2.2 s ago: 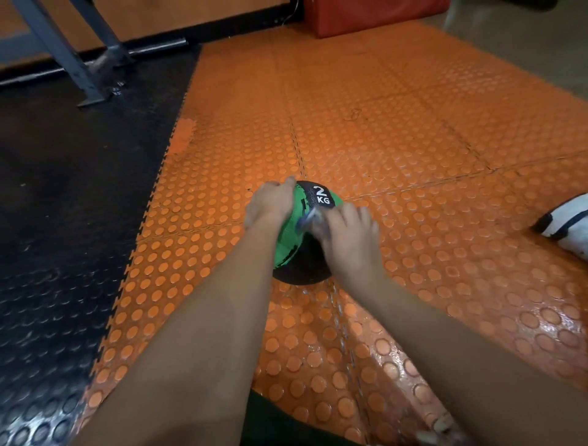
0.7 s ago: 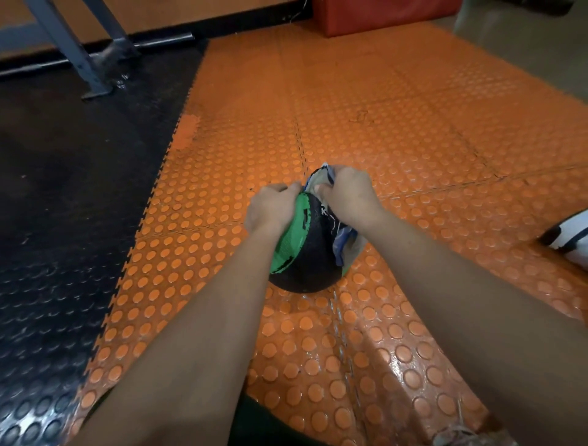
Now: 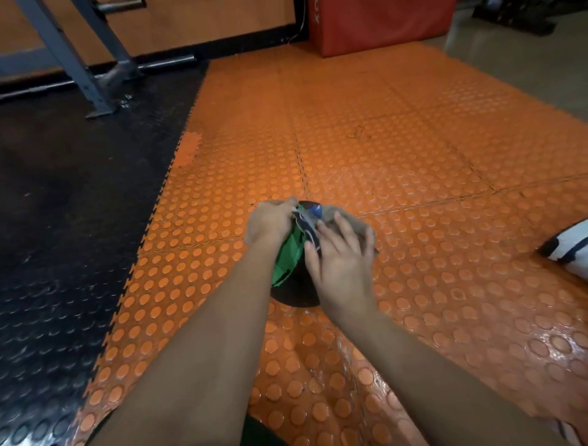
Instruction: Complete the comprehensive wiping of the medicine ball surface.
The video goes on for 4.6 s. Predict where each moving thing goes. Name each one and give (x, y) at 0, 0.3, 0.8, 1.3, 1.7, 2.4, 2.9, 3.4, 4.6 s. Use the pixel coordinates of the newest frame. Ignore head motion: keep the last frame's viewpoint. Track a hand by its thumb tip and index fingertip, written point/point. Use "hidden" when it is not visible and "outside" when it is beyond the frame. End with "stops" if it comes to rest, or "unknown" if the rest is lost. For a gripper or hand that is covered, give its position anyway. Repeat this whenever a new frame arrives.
grey, blue and black cloth: (323, 223) (324, 228) (320, 230) (317, 235) (339, 223) (327, 227) (305, 250) (300, 239) (312, 234)
right hand: (306, 241)/(312, 232) (315, 200)/(317, 205) (320, 239)/(325, 228) (314, 259)/(320, 238) (316, 196)/(322, 189) (315, 195)/(324, 194) (300, 270)/(304, 255) (295, 258)/(299, 246) (305, 224)/(312, 215)

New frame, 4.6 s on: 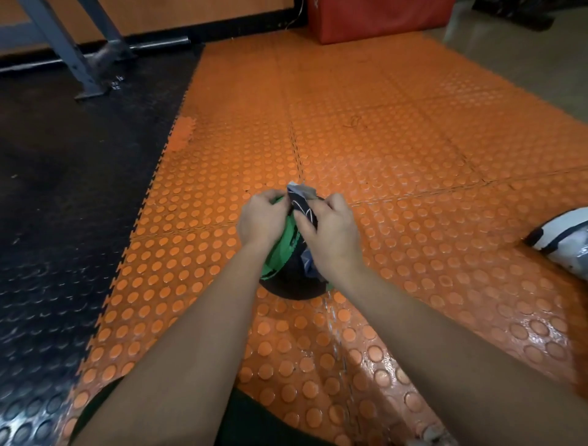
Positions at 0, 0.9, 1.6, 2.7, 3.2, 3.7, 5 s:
green and black medicine ball: (295, 247) (301, 255) (298, 254) (296, 256) (299, 259) (291, 257) (291, 259)
grey, blue and black cloth: (306, 219) (307, 210) (299, 209) (330, 225) (313, 217) (287, 227) (301, 205)
left hand: (286, 191)/(289, 190) (288, 197)/(288, 196) (284, 195)/(288, 197) (287, 197)/(291, 199) (293, 199)/(294, 197) (285, 206)/(293, 205) (291, 198)/(296, 200)
right hand: (299, 208)/(307, 200) (297, 184)/(304, 191) (293, 184)/(299, 192) (326, 211)/(322, 219) (312, 200)/(318, 204) (292, 243)/(293, 224) (304, 192)/(307, 202)

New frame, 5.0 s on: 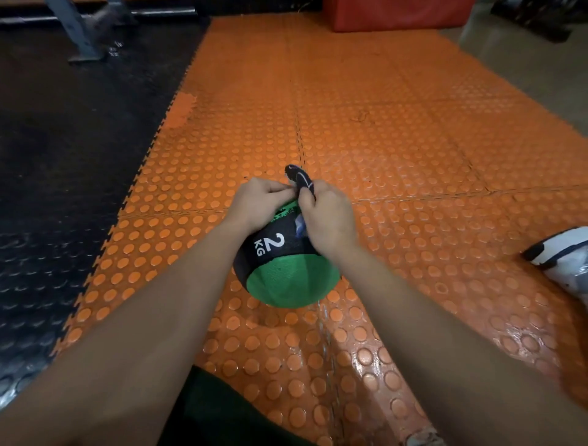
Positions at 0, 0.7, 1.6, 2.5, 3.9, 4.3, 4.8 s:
green and black medicine ball: (288, 253) (285, 253) (278, 253) (284, 252) (274, 251) (272, 248) (273, 246)
grey, blue and black cloth: (303, 198) (294, 229) (287, 197) (310, 204) (291, 209) (289, 201) (267, 217)
left hand: (293, 190)/(298, 192) (278, 199)/(280, 208) (258, 191)/(266, 192) (289, 187)/(289, 198) (268, 188)/(273, 192) (262, 186)/(268, 193) (262, 187)/(269, 195)
right hand: (308, 185)/(310, 195) (296, 213)/(305, 209) (289, 166)/(296, 165) (316, 179)/(322, 184) (288, 191)/(295, 188) (285, 171)/(296, 169) (260, 218)/(274, 215)

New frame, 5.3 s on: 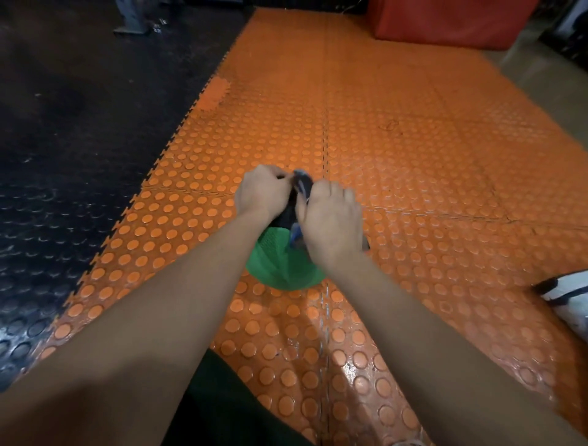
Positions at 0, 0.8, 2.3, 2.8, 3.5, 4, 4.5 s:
green and black medicine ball: (290, 235) (294, 234) (295, 236) (294, 236) (288, 235) (318, 227) (341, 239)
grey, blue and black cloth: (301, 207) (317, 237) (320, 234) (328, 218) (312, 281) (345, 242) (401, 271)
left hand: (290, 175)/(292, 181) (294, 171)/(293, 181) (284, 173)/(286, 181) (287, 173)/(287, 181) (300, 169)/(278, 183) (282, 192)/(281, 210) (310, 171)/(290, 185)
right hand: (304, 191)/(317, 198) (315, 215)/(329, 214) (322, 187)/(330, 192) (331, 171)/(338, 181) (321, 242)/(319, 244) (338, 191)/(334, 201) (376, 229)/(364, 228)

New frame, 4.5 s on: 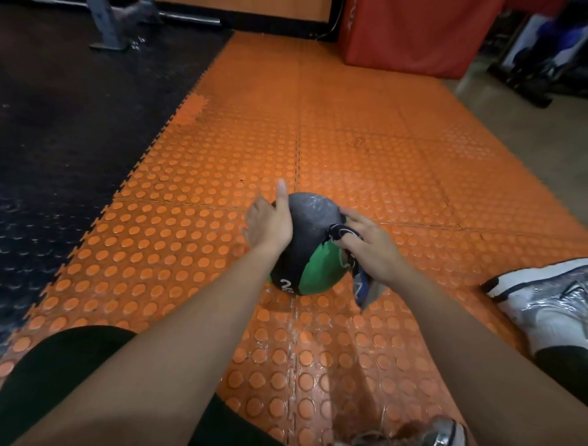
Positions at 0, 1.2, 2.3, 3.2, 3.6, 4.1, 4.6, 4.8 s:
green and black medicine ball: (307, 244) (308, 248) (305, 248) (318, 251) stops
grey, blue and black cloth: (360, 271) (357, 258) (350, 265) (350, 252) (364, 252) (352, 253) (352, 253) (366, 259)
left hand: (277, 181)/(261, 194) (283, 195)/(287, 205) (281, 195)/(287, 201) (314, 194)/(319, 202) (320, 194)/(325, 203) (317, 194)/(322, 204) (308, 195)/(315, 199) (309, 195)/(319, 206)
right hand: (337, 234)/(328, 233) (356, 214)/(350, 232) (356, 221)/(350, 236) (366, 226)/(351, 226) (390, 226)/(374, 234) (364, 224)/(371, 220) (356, 234)/(354, 230) (377, 224)/(372, 234)

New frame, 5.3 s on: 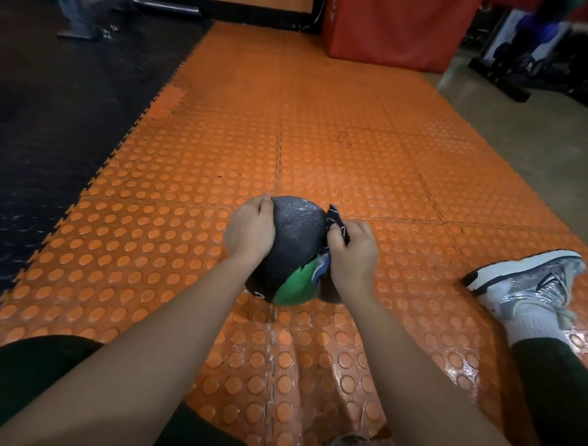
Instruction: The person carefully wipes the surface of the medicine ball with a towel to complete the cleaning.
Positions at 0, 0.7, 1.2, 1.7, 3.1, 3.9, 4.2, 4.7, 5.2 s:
green and black medicine ball: (285, 250) (291, 244) (299, 240) (296, 242) (281, 251) (282, 252) (283, 253) (287, 254) (289, 254)
grey, blue and black cloth: (328, 256) (336, 241) (338, 256) (343, 250) (327, 244) (338, 240) (332, 238) (336, 233) (335, 256)
left hand: (263, 196)/(268, 192) (273, 196)/(265, 201) (292, 186)/(286, 196) (288, 189)/(283, 199) (265, 190)/(270, 202) (269, 190)/(275, 202) (272, 190)/(276, 206) (281, 191)/(284, 207) (290, 191)/(292, 213)
right hand: (338, 223)/(333, 222) (340, 207)/(339, 221) (334, 218)/(337, 218) (342, 209)/(343, 218) (315, 198)/(319, 201) (324, 197)/(327, 200) (322, 196)/(323, 203) (323, 195)/(326, 204) (326, 204)/(332, 212)

